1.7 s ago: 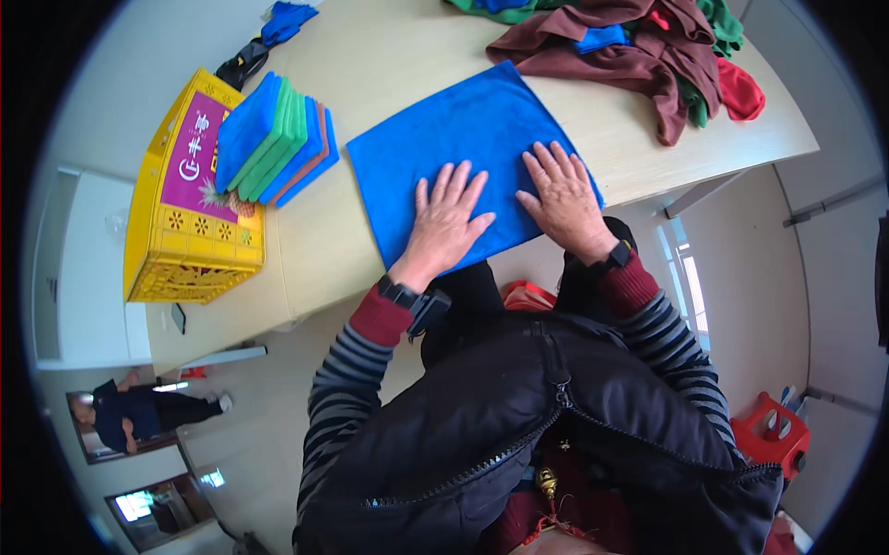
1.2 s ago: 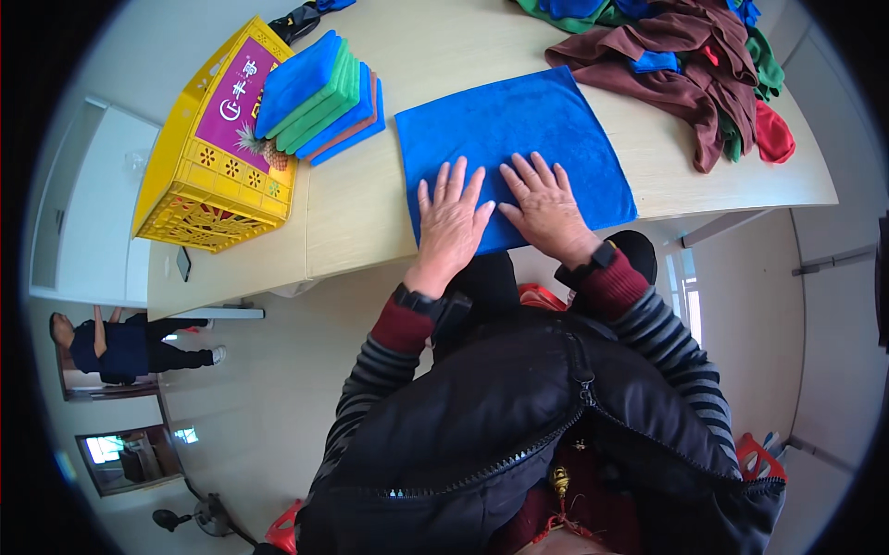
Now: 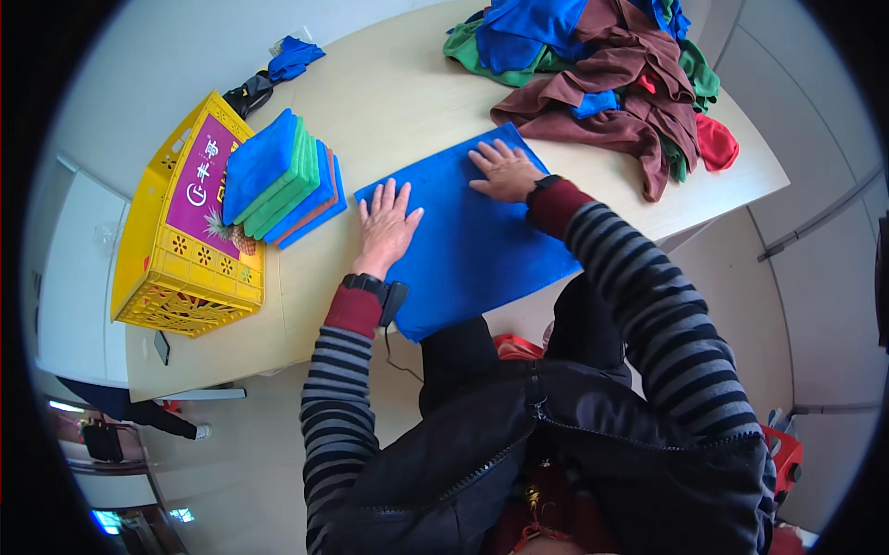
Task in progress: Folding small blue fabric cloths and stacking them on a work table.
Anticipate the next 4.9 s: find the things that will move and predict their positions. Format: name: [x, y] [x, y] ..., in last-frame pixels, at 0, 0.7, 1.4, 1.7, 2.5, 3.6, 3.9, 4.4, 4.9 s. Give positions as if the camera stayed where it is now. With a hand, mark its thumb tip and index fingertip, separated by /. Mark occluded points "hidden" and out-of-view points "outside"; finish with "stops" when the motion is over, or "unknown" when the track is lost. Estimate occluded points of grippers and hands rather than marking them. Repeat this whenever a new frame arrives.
blue microfiber cloth: [469, 229] [469, 229] [469, 229] [474, 230] [472, 253] [464, 225] [471, 218] [464, 225] [467, 241]
left hand: [419, 212]/[404, 184] [436, 294]/[422, 252] [447, 320]/[448, 295] [495, 313]/[493, 280] [396, 350]/[394, 341] [373, 219]/[369, 218] [382, 210]/[374, 208] [377, 275]/[356, 251] [372, 294]/[355, 272]
right hand: [474, 183]/[476, 150] [535, 240]/[532, 196] [593, 265]/[572, 249] [585, 248]/[571, 237] [588, 281]/[579, 274] [535, 181]/[544, 185] [543, 178]/[551, 180] [563, 229]/[563, 205] [571, 239]/[564, 220]

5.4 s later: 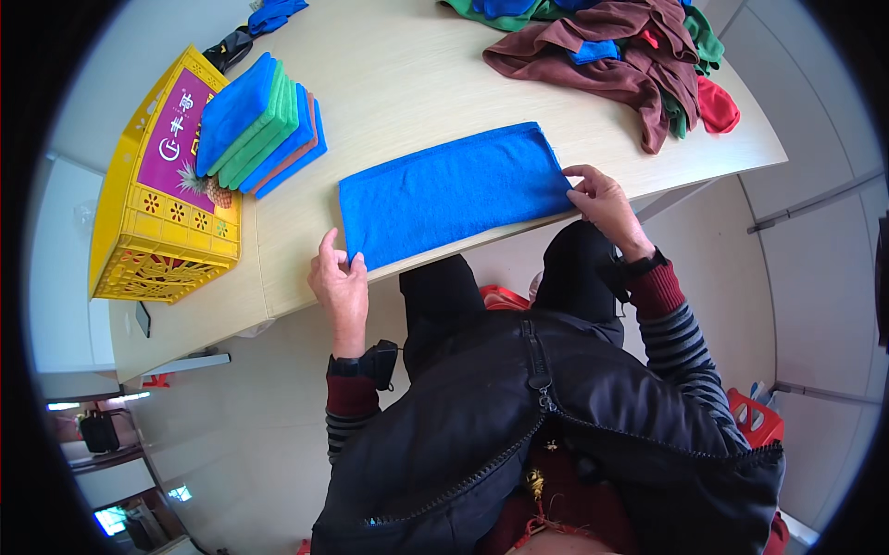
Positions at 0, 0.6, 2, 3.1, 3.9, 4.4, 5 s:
left hand: [357, 257]/[336, 230] [431, 249]/[421, 215] [466, 220]/[455, 184] [447, 211]/[433, 175] [370, 204]/[349, 207] [348, 216]/[351, 204] [403, 144]/[390, 117]
right hand: [571, 193]/[562, 173] [451, 253]/[445, 210] [472, 191]/[477, 153] [470, 196]/[472, 157] unknown

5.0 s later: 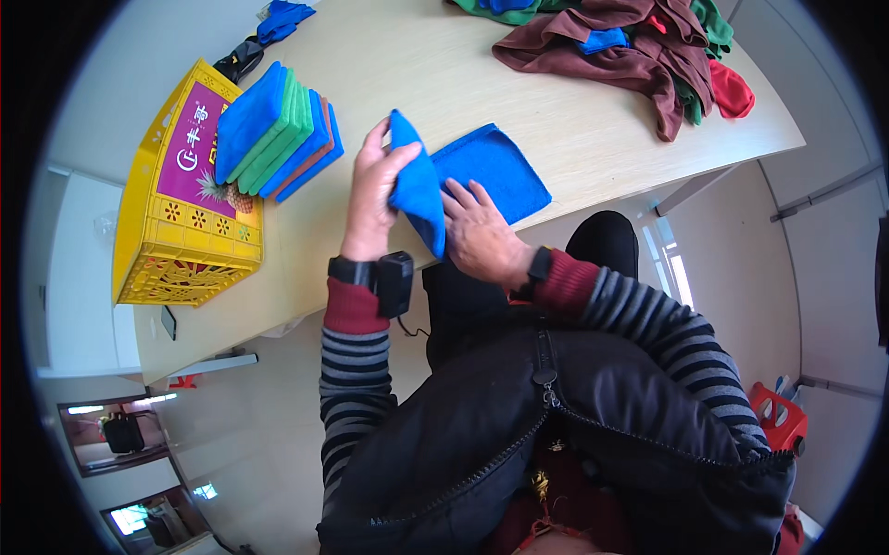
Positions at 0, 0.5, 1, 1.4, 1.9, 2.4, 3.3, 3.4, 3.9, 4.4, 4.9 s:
blue microfiber cloth: [458, 183] [482, 182] [483, 178] [483, 178] [482, 175] [435, 207] [408, 94] [394, 88] [455, 133] [445, 136] [446, 150]
left hand: [416, 142]/[403, 116] [502, 148]/[481, 110] [470, 163]/[462, 143] [478, 230]/[466, 196] [513, 191]/[506, 171] [324, 255]/[314, 247] [294, 90]/[282, 84] [285, 68]/[271, 63] [367, 213]/[368, 205] [334, 211]/[329, 207] [258, 102]/[253, 102]
right hand: [443, 240]/[434, 203] [480, 281]/[469, 258] [477, 278]/[460, 241] [484, 285]/[466, 246] [488, 283]/[462, 248] [502, 181]/[490, 160] [526, 8]/[522, 1] outside [573, 153]/[569, 142] [582, 130]/[574, 120] outside

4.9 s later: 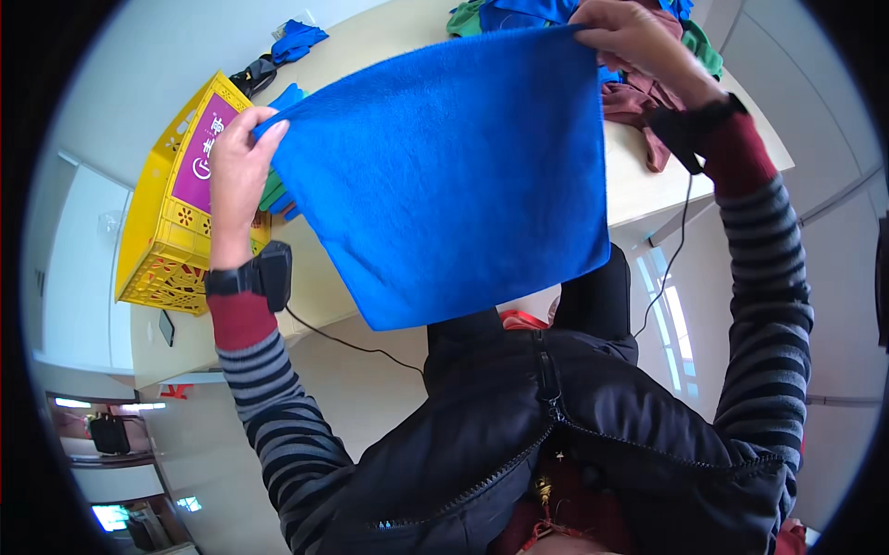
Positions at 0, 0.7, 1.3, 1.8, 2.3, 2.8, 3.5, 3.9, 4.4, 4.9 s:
blue microfiber cloth: [451, 180] [460, 166] [469, 200] stops
left hand: [280, 123]/[275, 121] [375, 247]/[372, 241] [391, 299]/[388, 293] [444, 228]/[434, 193] [392, 239]/[373, 211] [422, 189]/[406, 163] [424, 163]/[407, 141] [401, 168]/[382, 148] [433, 287]/[425, 245] [397, 297]/[402, 276]
right hand: [576, 35]/[572, 35] [573, 184]/[567, 178] [587, 234]/[585, 231] [452, 235]/[451, 195] [541, 207]/[545, 167] [473, 181]/[477, 146] [464, 148]/[470, 118] [505, 140]/[512, 113] [520, 192]/[516, 171] [581, 244]/[558, 218]

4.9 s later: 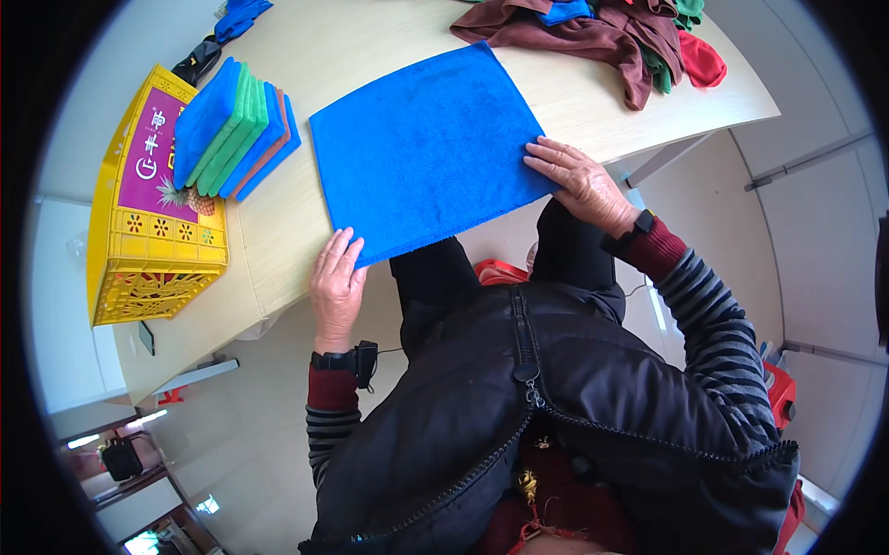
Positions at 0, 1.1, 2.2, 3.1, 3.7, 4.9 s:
blue microfiber cloth: [431, 153] [412, 134] [429, 168] [420, 176] stops
left hand: [359, 263]/[361, 241] [318, 163]/[303, 152] [335, 240]/[310, 219] [479, 211]/[462, 174] [538, 216]/[539, 206] [380, 169]/[355, 145]
right hand: [554, 186]/[526, 159] [494, 74]/[494, 79] [541, 130]/[535, 111] [468, 105]/[462, 91] [439, 128]/[442, 123] [471, 140]/[470, 101]

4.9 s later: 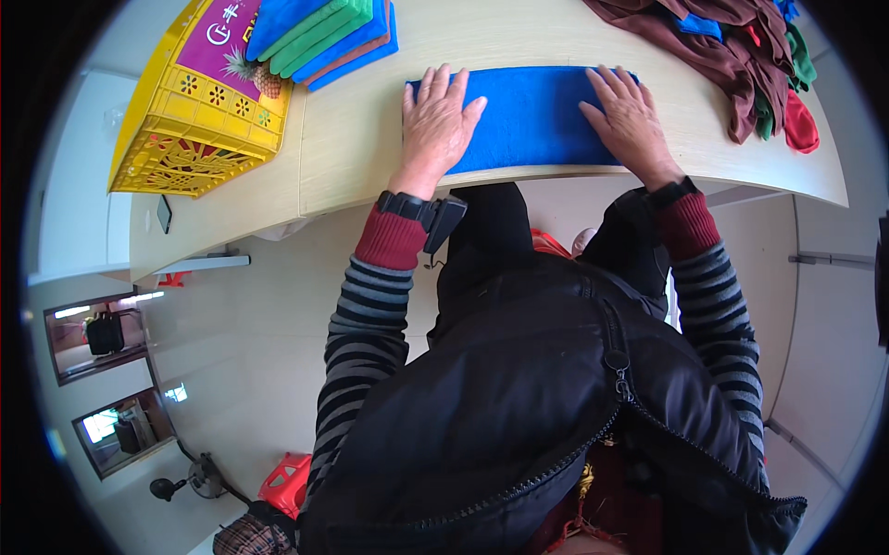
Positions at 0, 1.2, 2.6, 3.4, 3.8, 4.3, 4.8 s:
left hand: [481, 100]/[460, 69] [481, 103]/[455, 69] [467, 48]/[500, 53] [476, 17]/[528, 26] [488, 7]/[542, 20] [635, 90]/[633, 111] [646, 112]/[638, 124]

